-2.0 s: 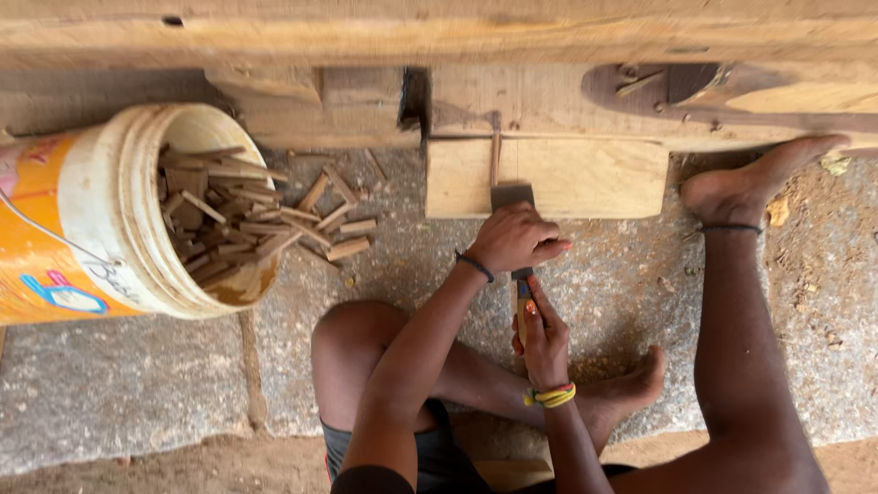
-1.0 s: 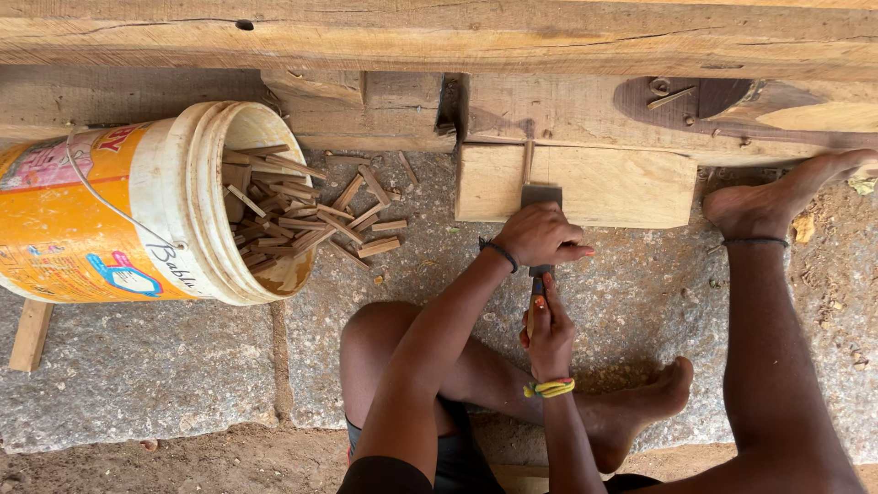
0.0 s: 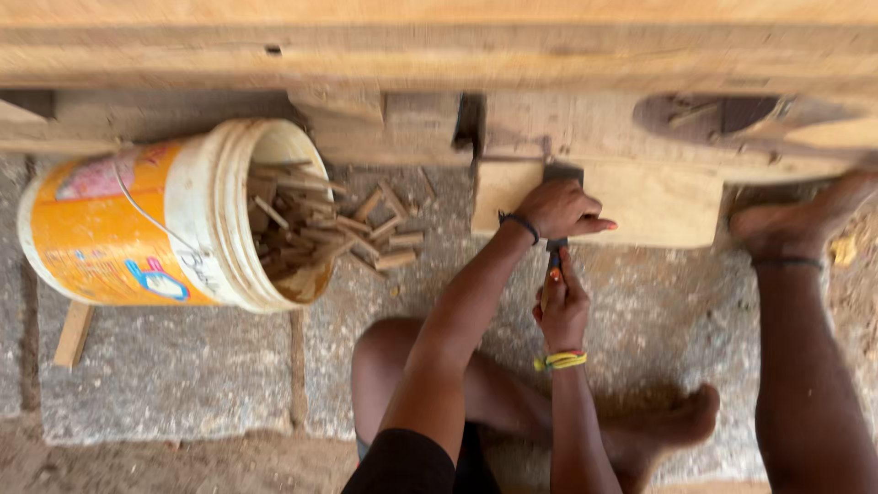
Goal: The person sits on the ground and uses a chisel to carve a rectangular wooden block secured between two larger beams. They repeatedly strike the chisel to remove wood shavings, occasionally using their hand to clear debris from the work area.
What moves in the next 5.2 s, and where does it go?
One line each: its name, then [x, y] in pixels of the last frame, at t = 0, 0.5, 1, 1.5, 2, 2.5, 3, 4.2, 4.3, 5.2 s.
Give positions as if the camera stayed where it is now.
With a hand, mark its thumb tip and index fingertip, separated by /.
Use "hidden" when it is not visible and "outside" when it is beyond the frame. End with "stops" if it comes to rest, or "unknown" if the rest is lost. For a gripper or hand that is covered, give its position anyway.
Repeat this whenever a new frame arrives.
wide-bladed chisel with wooden handle: [557, 243] [554, 249] [577, 244] [555, 258] [545, 243] [557, 241] [600, 260] [603, 267] [604, 268] [556, 289]
thin wooden peg: [546, 156] [546, 156] [546, 156] [546, 156] [542, 165] [538, 173] [534, 179] [526, 178] [527, 178] [539, 177]
left hand: [612, 227]/[575, 224] [613, 238]/[577, 231] [636, 252]/[610, 244] [608, 258]/[583, 255] [598, 239]/[566, 234] [574, 228]/[563, 205] [522, 211]/[516, 174] [525, 210]/[513, 191] [528, 209]/[514, 190] [609, 298]/[596, 272]
right hand: [669, 250]/[674, 227] outside/[858, 186] outside/[865, 165] outside/[870, 174] outside outside/[877, 171] outside/[862, 187] outside outside outside

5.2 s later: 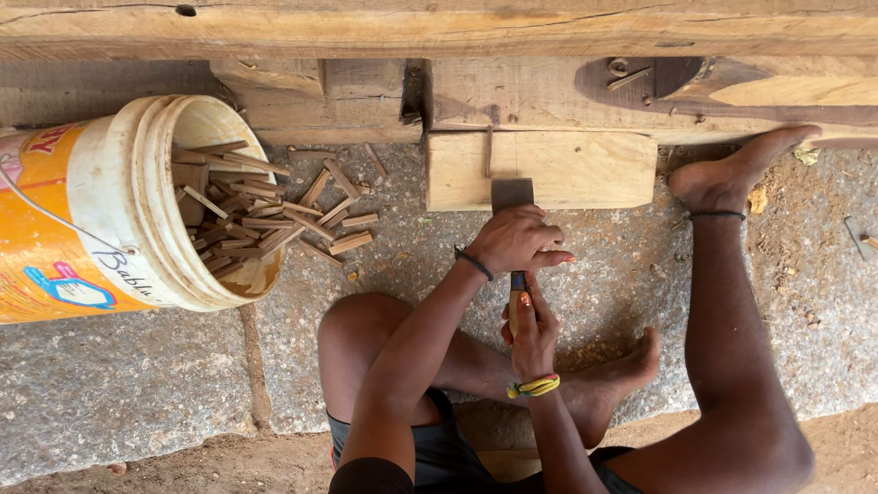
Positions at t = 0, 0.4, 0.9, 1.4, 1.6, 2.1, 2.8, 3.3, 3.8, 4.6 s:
wide-bladed chisel with wooden handle: [517, 261] [513, 258] [509, 256] [503, 241] [503, 241] [502, 248] [507, 239] [507, 244] stops
left hand: [569, 263]/[554, 240] [561, 252]/[538, 243] [555, 249]/[526, 240] [553, 234]/[527, 222] [552, 231]/[524, 222] [553, 243]/[522, 233] [557, 230]/[527, 223] [556, 232]/[525, 225] [557, 239]/[519, 232] [553, 230]/[516, 232]
right hand: [807, 154]/[802, 132] [822, 159]/[789, 143] [826, 157]/[794, 135] [834, 149]/[794, 121] [821, 159]/[783, 128] [814, 145]/[796, 125] [815, 166]/[789, 124] [825, 160]/[790, 142] [839, 164]/[797, 137] [822, 170]/[770, 160]

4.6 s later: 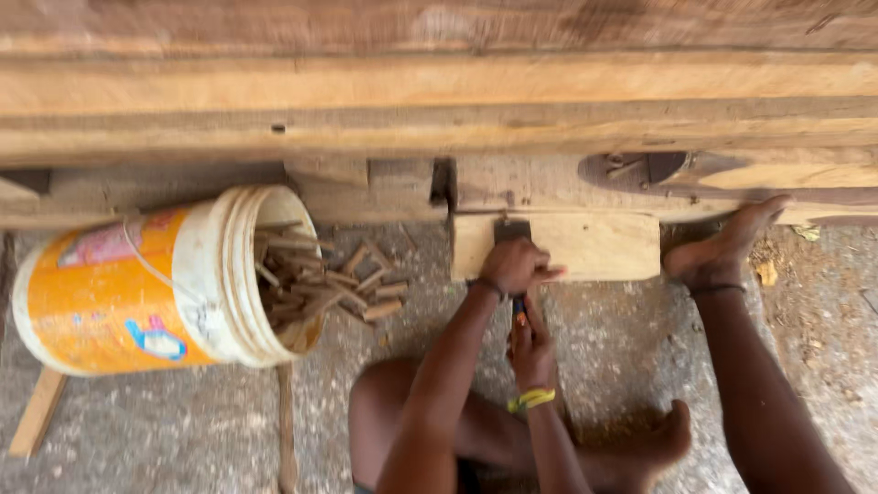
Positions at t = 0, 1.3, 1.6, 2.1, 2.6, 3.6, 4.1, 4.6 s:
wide-bladed chisel with wooden handle: [519, 292] [575, 279] [579, 277] [537, 304] [531, 301] [526, 297] stops
thin wooden peg: [503, 217] [500, 204] [500, 198] [500, 205] stops
left hand: [563, 273]/[530, 276] [505, 234]/[484, 208] [500, 220]/[483, 207] [573, 295]/[568, 260] [576, 296]/[551, 293] [570, 295]/[544, 288] stops
right hand: [803, 213]/[761, 207] [794, 195]/[757, 197] [620, 291]/[622, 272] [547, 333]/[549, 313] [541, 331]/[541, 310] [530, 328]/[534, 307] stops

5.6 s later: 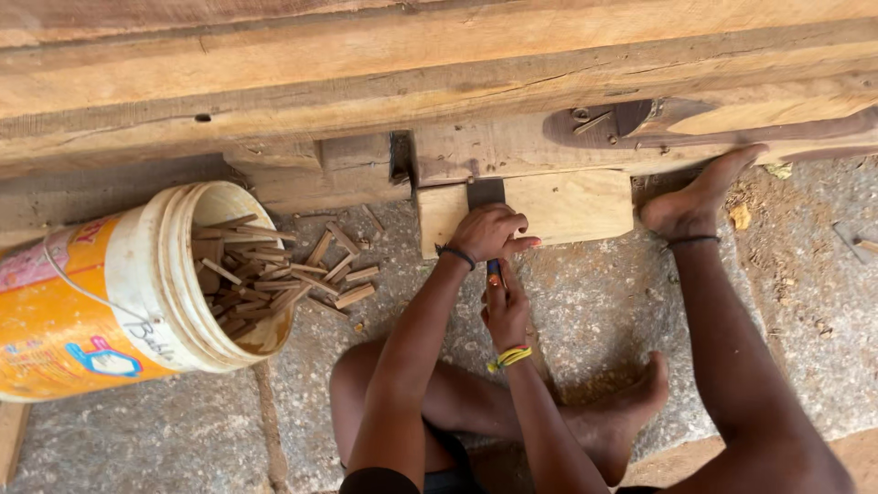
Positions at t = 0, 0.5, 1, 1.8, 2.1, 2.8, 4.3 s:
wide-bladed chisel with wooden handle: [492, 255] [547, 253] [478, 310] [533, 264] [522, 264] [513, 266] [486, 251]
thin wooden peg: hidden hidden hidden [460, 184] [458, 181] [463, 167] [463, 167]
left hand: [536, 241]/[518, 230] [461, 211]/[445, 186] unknown
right hand: [497, 276]/[497, 256] [542, 290]/[553, 274] [639, 226]/[640, 218] [533, 293]/[540, 272] [527, 294]/[531, 271] [522, 298]/[523, 274] [492, 282]/[493, 260]

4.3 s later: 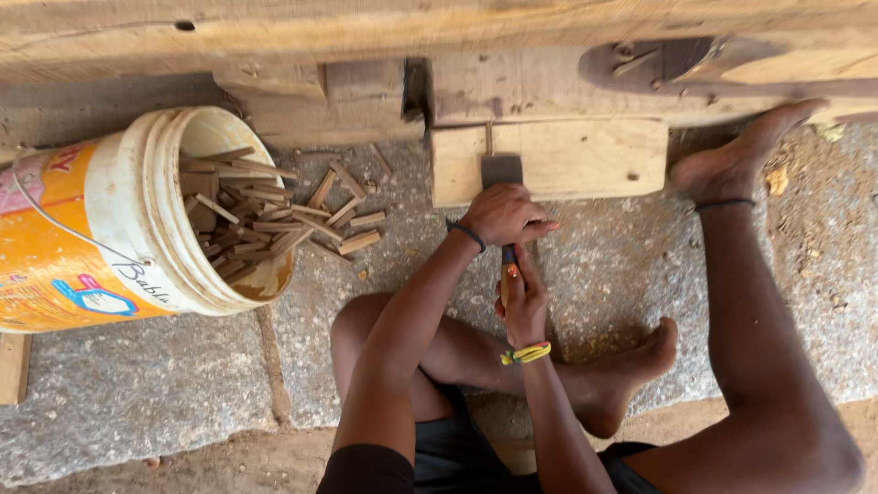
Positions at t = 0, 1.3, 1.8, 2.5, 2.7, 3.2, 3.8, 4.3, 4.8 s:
wide-bladed chisel with wooden handle: [506, 237] [600, 224] [540, 265] [522, 259] [522, 260] [520, 261] [515, 250] [514, 238] [502, 226]
left hand: [556, 233]/[533, 229] [483, 184]/[470, 155] [505, 206]/[488, 166] [570, 265]/[552, 252] [569, 263]/[549, 252] [564, 256]/[545, 249] [561, 257]/[535, 245] [557, 243]/[528, 232] [544, 211]/[525, 205]
right hand: [512, 271]/[513, 248] [594, 257]/[600, 231] [551, 296]/[553, 271] [542, 292]/[534, 270] [541, 290]/[535, 269] [531, 291]/[530, 269] [524, 283]/[525, 260] [520, 266]/[522, 245] [510, 248]/[510, 227]

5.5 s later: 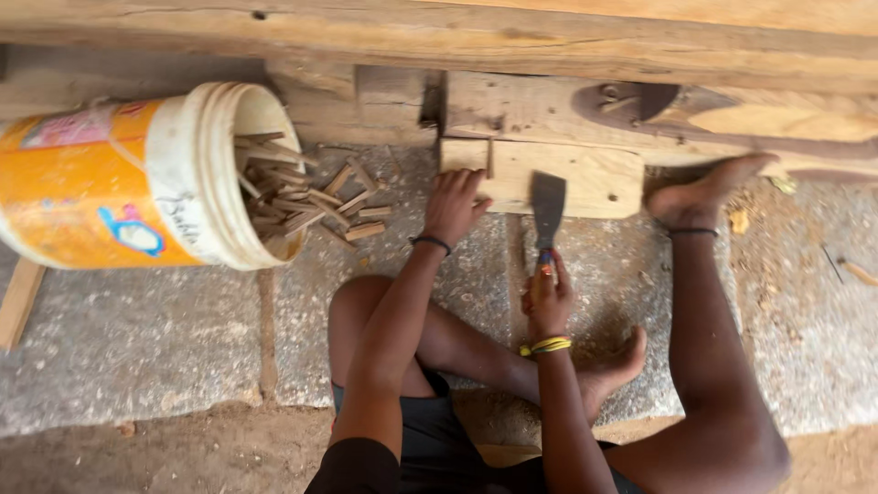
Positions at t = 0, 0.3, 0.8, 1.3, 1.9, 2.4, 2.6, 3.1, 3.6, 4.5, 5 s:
wide-bladed chisel with wooden handle: [545, 243] [536, 242] [536, 245] [514, 246] [502, 246] [498, 251] [501, 250] [498, 243] [497, 213] [525, 247] [510, 246]
left hand: [491, 201]/[482, 171] [489, 194]/[481, 168] [481, 179]/[464, 166] [512, 198]/[498, 155] [548, 245]/[528, 239] [544, 236]/[528, 239] [545, 241]/[520, 241] [545, 235]/[525, 232] [544, 205]/[514, 203] [557, 246]/[551, 239] [553, 245]/[538, 246]
right hand: [546, 266]/[553, 246] [539, 269]/[544, 248] [538, 271]/[544, 250] [520, 276]/[526, 253] [512, 274]/[513, 256] [502, 273]/[506, 254] [502, 275]/[507, 254] [501, 265]/[506, 246] [499, 234]/[505, 217] [534, 271]/[529, 258] [523, 272]/[519, 256]

